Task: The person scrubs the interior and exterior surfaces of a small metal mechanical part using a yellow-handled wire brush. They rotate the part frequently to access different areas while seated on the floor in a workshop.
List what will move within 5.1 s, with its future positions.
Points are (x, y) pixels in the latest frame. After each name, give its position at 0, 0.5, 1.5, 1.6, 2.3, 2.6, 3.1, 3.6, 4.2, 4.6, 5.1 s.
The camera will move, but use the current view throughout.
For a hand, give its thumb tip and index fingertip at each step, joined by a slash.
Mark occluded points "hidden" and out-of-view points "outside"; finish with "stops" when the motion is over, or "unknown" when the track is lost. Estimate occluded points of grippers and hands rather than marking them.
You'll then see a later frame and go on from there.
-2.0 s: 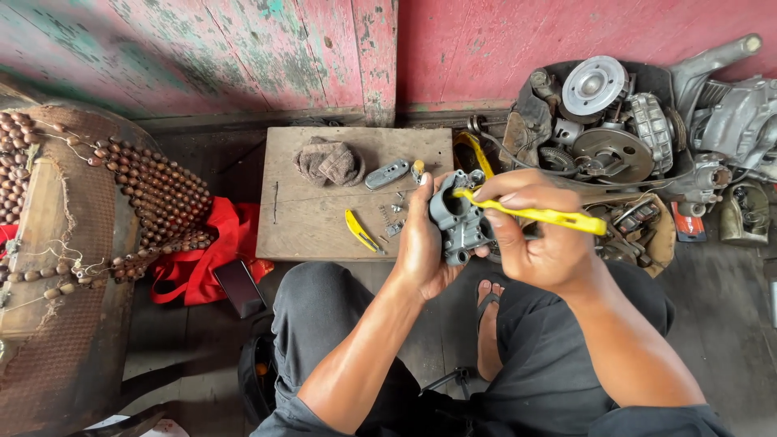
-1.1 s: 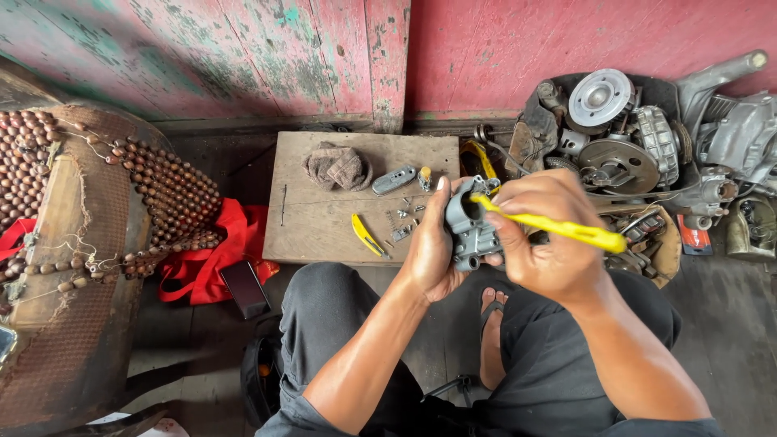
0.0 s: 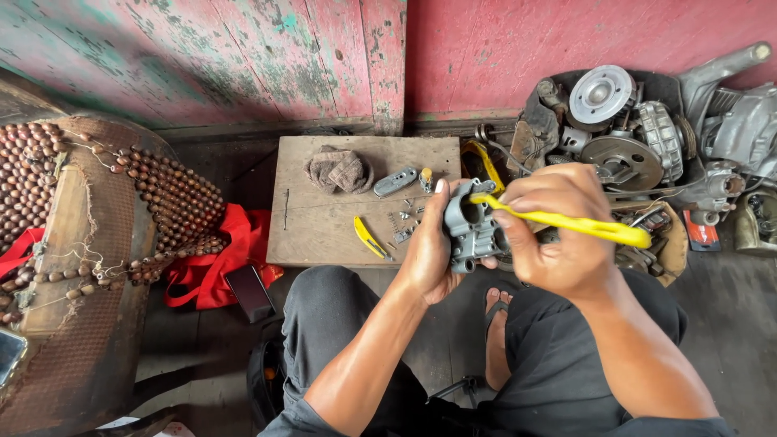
gray metal carburetor body: (474, 226) (476, 227) (476, 228) (474, 228) (474, 228) (470, 227) (465, 222) (469, 227) (462, 228) (456, 228) (460, 213)
yellow-handled wire brush: (555, 220) (555, 222) (560, 236) (546, 239) (560, 241) (548, 241) (642, 211) (639, 222) (650, 211) (644, 226) (591, 246)
left hand: (445, 181)/(479, 181) (447, 181)/(480, 182) (444, 182)/(481, 182) (444, 184)/(480, 182) (440, 182)/(481, 187) (442, 181)/(479, 186) (429, 174)/(471, 185) (437, 176)/(496, 180) (427, 176)/(483, 193) (397, 181)/(478, 191) (415, 189)/(465, 184)
right hand: (498, 206)/(513, 208) (498, 207)/(516, 211) (496, 216)/(514, 219) (490, 220)/(506, 223) (506, 222)/(527, 220) (496, 222)/(511, 221) (603, 190)/(649, 197) (595, 204)/(642, 205) (611, 200)/(636, 195) (597, 214)/(622, 206) (547, 231)/(543, 221)

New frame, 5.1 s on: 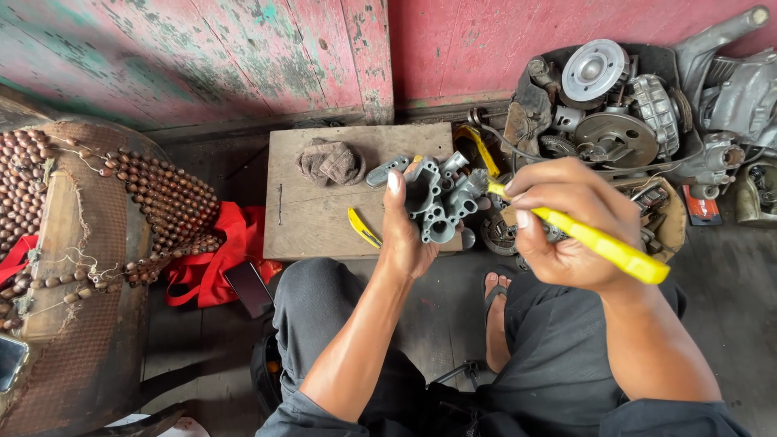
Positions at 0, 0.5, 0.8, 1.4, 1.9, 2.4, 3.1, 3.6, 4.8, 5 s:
gray metal carburetor body: (441, 198) (443, 192) (438, 190) (440, 192) (445, 194) (432, 195) (433, 199) (433, 194) (419, 187) (421, 193)
yellow-handled wire brush: (567, 225) (535, 223) (520, 224) (523, 221) (526, 204) (563, 186) (594, 198) (557, 202) (568, 208) (582, 215)
left hand: (393, 175)/(446, 168) (396, 170)/(433, 154) (395, 170)/(431, 152) (393, 167)/(442, 155) (400, 172)/(438, 159) (373, 165)/(423, 159) (374, 167)/(434, 166) (379, 169)/(427, 161) (359, 166)/(416, 151) (367, 172)/(416, 157)
right hand: (522, 212)/(519, 201) (495, 199)/(491, 200) (484, 200)/(481, 203) (500, 198)/(489, 194) (501, 191)/(490, 178) (536, 170)/(526, 162) (554, 191)/(560, 173) (516, 197)/(527, 188) (538, 197)/(554, 188) (547, 205)/(560, 191)

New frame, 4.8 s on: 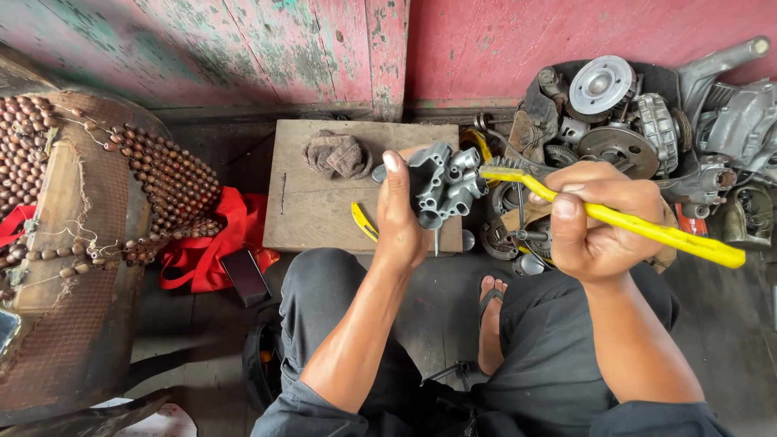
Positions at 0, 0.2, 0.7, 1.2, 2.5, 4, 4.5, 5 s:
gray metal carburetor body: (443, 183) (445, 189) (446, 179) (451, 171) (425, 168) (439, 173) stops
yellow-handled wire brush: (597, 211) (610, 218) (580, 224) (588, 188) (533, 178) (534, 179) (528, 183) (534, 168)
left hand: (388, 157)/(441, 148) (397, 164)/(442, 154) (407, 173)/(424, 147) (437, 183)/(427, 130) (424, 178)/(406, 122) (484, 200)/(431, 133) (483, 198)/(428, 136) (492, 211)/(427, 145)
right hand: (568, 199)/(584, 191) (577, 207)/(590, 195) (553, 212)/(555, 203) (574, 194)/(563, 175) (546, 182)/(545, 168) (527, 175)/(530, 180) (518, 178)/(521, 182) (529, 163)/(535, 161)

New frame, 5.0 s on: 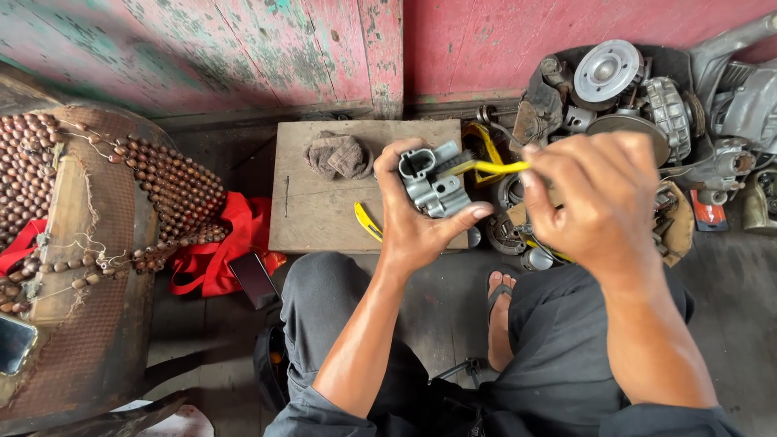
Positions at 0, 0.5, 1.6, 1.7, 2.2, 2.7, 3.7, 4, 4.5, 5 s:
gray metal carburetor body: (433, 181) (453, 188) (456, 196) (457, 195) (447, 196) (440, 180) (417, 175) (404, 174) (405, 179) (395, 179)
yellow-handled wire brush: (527, 168) (545, 174) (568, 173) (559, 180) (619, 148) (585, 163) (475, 209) (463, 210) (453, 227) (448, 233)
left hand: (484, 214)/(417, 147) (499, 232)/(436, 166) (504, 233)/(444, 173) (502, 233)/(444, 170) (473, 235)/(423, 161) (421, 207)/(430, 128) (370, 156)/(419, 139) (360, 165)/(417, 148) (373, 168)/(420, 156) (353, 170)/(409, 153)
right hand: (522, 163)/(529, 160) (481, 192)/(506, 174) (498, 177)/(517, 184) (489, 181)/(504, 187) (574, 137)/(588, 149) (550, 162)/(568, 153) (453, 206)/(462, 209) (442, 207)/(453, 215) (428, 220)/(439, 230) (424, 223)/(436, 236)

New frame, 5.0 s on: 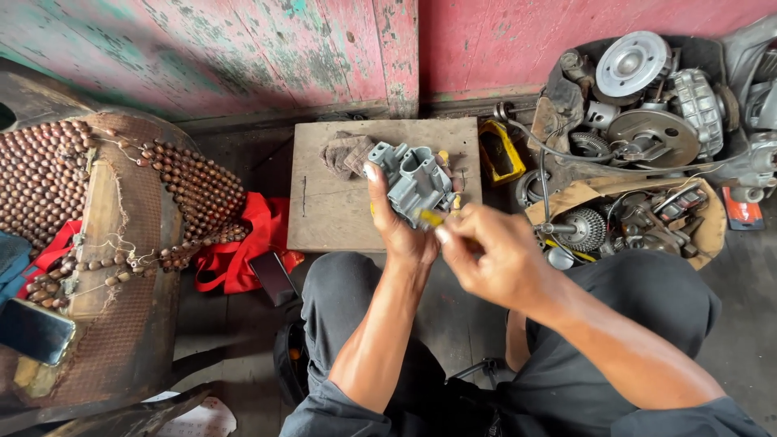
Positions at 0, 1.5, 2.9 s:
yellow-handled wire brush: (466, 237) (475, 220) (544, 167)
left hand: (372, 174)/(427, 155) (371, 170)/(402, 146) (388, 159)/(443, 154)
right hand: (442, 226)/(455, 239) (457, 211)/(463, 219) (545, 160)/(554, 155)

